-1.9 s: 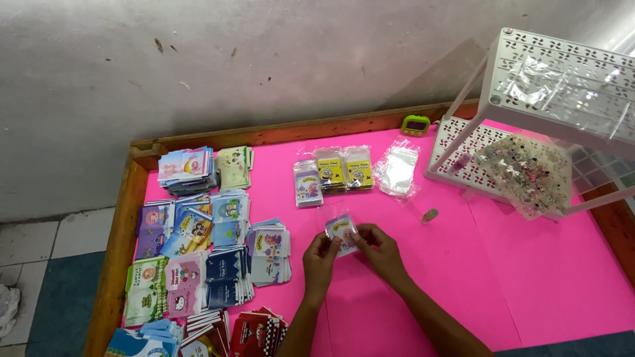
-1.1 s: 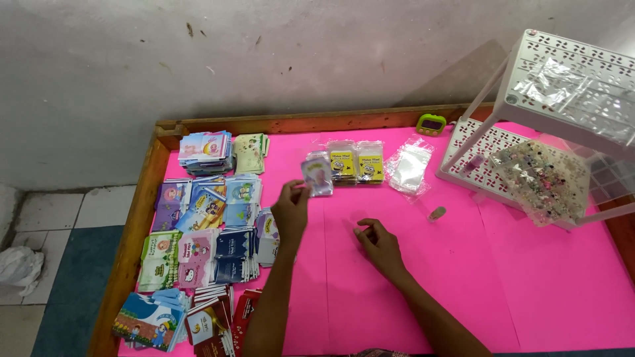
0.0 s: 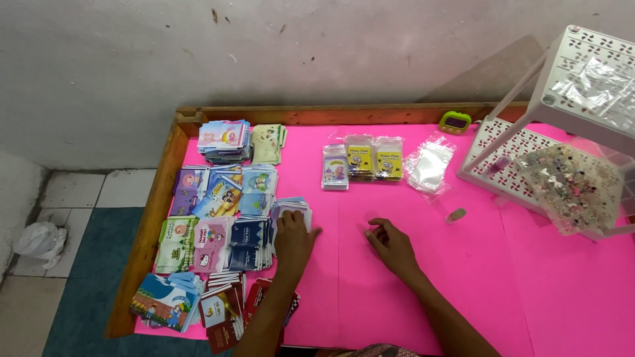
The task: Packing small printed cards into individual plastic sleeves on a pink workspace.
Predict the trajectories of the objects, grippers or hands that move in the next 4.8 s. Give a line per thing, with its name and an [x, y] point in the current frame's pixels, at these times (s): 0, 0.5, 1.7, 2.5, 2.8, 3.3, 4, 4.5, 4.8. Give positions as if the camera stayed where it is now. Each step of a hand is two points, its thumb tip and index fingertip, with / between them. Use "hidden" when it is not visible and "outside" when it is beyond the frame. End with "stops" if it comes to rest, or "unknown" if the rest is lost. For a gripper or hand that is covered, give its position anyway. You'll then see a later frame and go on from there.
purple and white foldable printed card: [288, 212] [286, 229] [388, 226] [380, 220] [379, 225] [375, 227] stops
small glue stick: [455, 215] [455, 215] [455, 215] [432, 212] [404, 215] [401, 225] [390, 243] [392, 216] [397, 217]
left hand: [319, 229]/[298, 218] [309, 221]/[303, 223] [372, 222]/[358, 206] [373, 242]/[367, 211] [375, 241]/[371, 214] [373, 244]/[370, 216] stops
right hand: [367, 235]/[371, 226] [367, 235]/[371, 226] [404, 226]/[409, 226] [419, 213]/[435, 213] [392, 214]/[399, 211] [389, 222]/[397, 222] [381, 243]/[386, 240] [383, 218]/[388, 211] [386, 216]/[392, 215]

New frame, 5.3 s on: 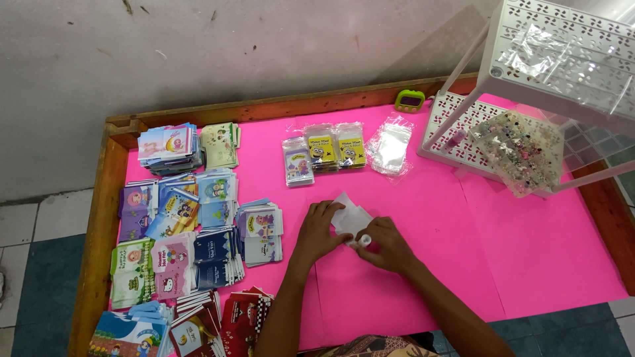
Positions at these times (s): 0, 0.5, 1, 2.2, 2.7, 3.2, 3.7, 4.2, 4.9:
small glue stick: [362, 241] [363, 240] [375, 212] [375, 211] [371, 208] [362, 243] [368, 210] [363, 237] [371, 210]
right hand: [356, 243]/[359, 241] [356, 242]/[359, 239] [364, 213]/[372, 210] [365, 211]/[370, 208] [361, 207]/[365, 203] [357, 244]/[357, 243] [359, 212]/[362, 205] [359, 242]/[359, 238] [362, 212]/[363, 204]

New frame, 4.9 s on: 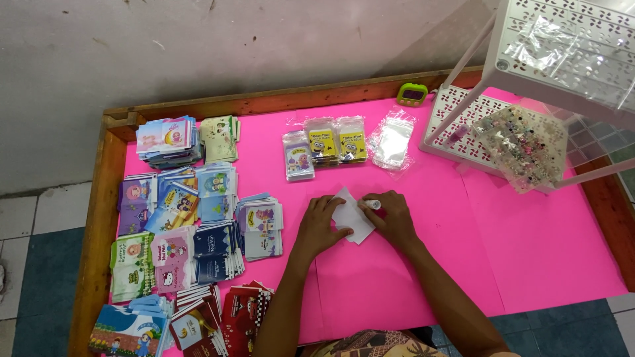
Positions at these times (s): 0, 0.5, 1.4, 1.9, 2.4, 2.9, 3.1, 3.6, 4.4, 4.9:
purple and white foldable printed card: [351, 215] [351, 208] [346, 202] [345, 206] stops
small glue stick: [372, 205] [412, 185] [418, 180] stops
left hand: [349, 232]/[344, 202] [350, 218]/[351, 208] [349, 226]/[352, 211] [347, 231]/[354, 211] [343, 231]/[347, 204] [341, 233]/[348, 207] [342, 233]/[352, 210] stops
right hand: [362, 207]/[363, 199] [410, 188]/[417, 180] [409, 186]/[424, 176] [378, 220]/[378, 215] [352, 232]/[357, 228] [360, 227]/[366, 225] [371, 221]/[375, 219] [347, 232]/[355, 231] [354, 232]/[359, 230] [357, 228]/[365, 225]

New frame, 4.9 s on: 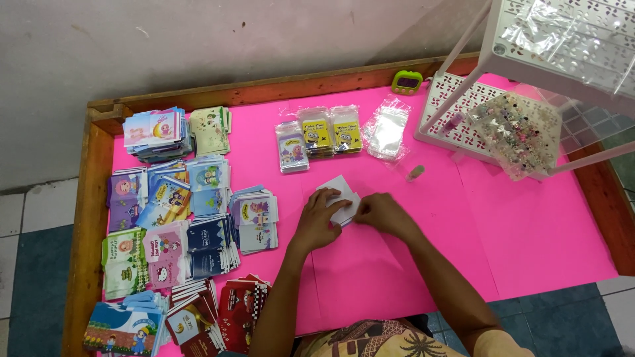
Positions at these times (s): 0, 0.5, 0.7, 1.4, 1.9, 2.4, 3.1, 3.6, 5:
purple and white foldable printed card: [340, 200] [341, 199] [342, 200] [339, 201] [342, 201] [329, 219] stops
left hand: [336, 227]/[349, 204] [335, 227]/[347, 205] [335, 227]/[343, 214] [336, 247]/[342, 227] [338, 247]/[341, 228] [358, 247]/[353, 230] [345, 227]/[339, 209] [348, 231]/[337, 212] [347, 233]/[335, 211]
right hand: [354, 221]/[362, 218] [364, 217]/[372, 214] [362, 218]/[368, 215] [360, 222]/[363, 218] [373, 210]/[374, 207] [358, 212]/[356, 200] [359, 214]/[353, 212] [352, 202]/[354, 200] [347, 208]/[354, 210]

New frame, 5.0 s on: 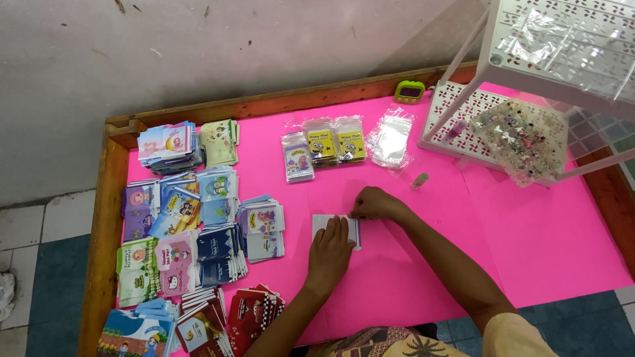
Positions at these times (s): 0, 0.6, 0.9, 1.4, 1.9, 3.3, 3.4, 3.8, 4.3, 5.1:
purple and white foldable printed card: [337, 230] [338, 230] [337, 230] [336, 230] [337, 230] [346, 189] [361, 183] [362, 192] [357, 193] [348, 204]
left hand: [354, 241]/[341, 219] [356, 242]/[346, 223] [355, 241]/[346, 219] [354, 242]/[344, 222] [355, 242]/[345, 224] [361, 221]/[358, 229] [357, 217]/[346, 215] [348, 214]/[348, 215] [344, 212]/[343, 207] [333, 213]/[343, 209]
right hand: [354, 216]/[361, 218] [347, 215]/[355, 217] [366, 214]/[373, 217] [356, 214]/[363, 217] [348, 216]/[354, 218] [365, 207]/[363, 199] [362, 209]/[363, 201] [360, 211]/[358, 218] [366, 202]/[360, 215] [382, 198]/[360, 199]

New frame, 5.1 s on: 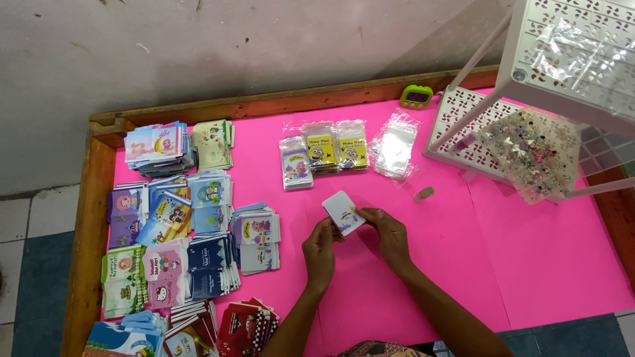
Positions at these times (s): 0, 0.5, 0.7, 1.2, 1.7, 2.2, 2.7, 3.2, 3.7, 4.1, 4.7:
purple and white foldable printed card: [343, 213] [353, 220] [353, 222] [352, 221] [353, 224] [357, 228] [352, 254] [332, 247] [335, 232] [339, 224] [342, 233]
left hand: [327, 223]/[338, 217] [346, 227]/[347, 225] [342, 226]/[343, 225] [339, 225]/[342, 227] [339, 225]/[343, 228] [346, 230]/[347, 235] [344, 231]/[345, 234] [323, 222]/[325, 226] [322, 218]/[324, 216] [327, 220]/[316, 211] [334, 223]/[325, 210]
right hand: [380, 209]/[356, 208] [366, 218]/[363, 213] [364, 218]/[364, 217] [358, 222]/[360, 223] [362, 217]/[358, 217] [369, 216]/[363, 218] [352, 237]/[348, 238] [348, 245]/[352, 248] [344, 238]/[347, 234] [350, 237]/[346, 237] [347, 229]/[346, 228]

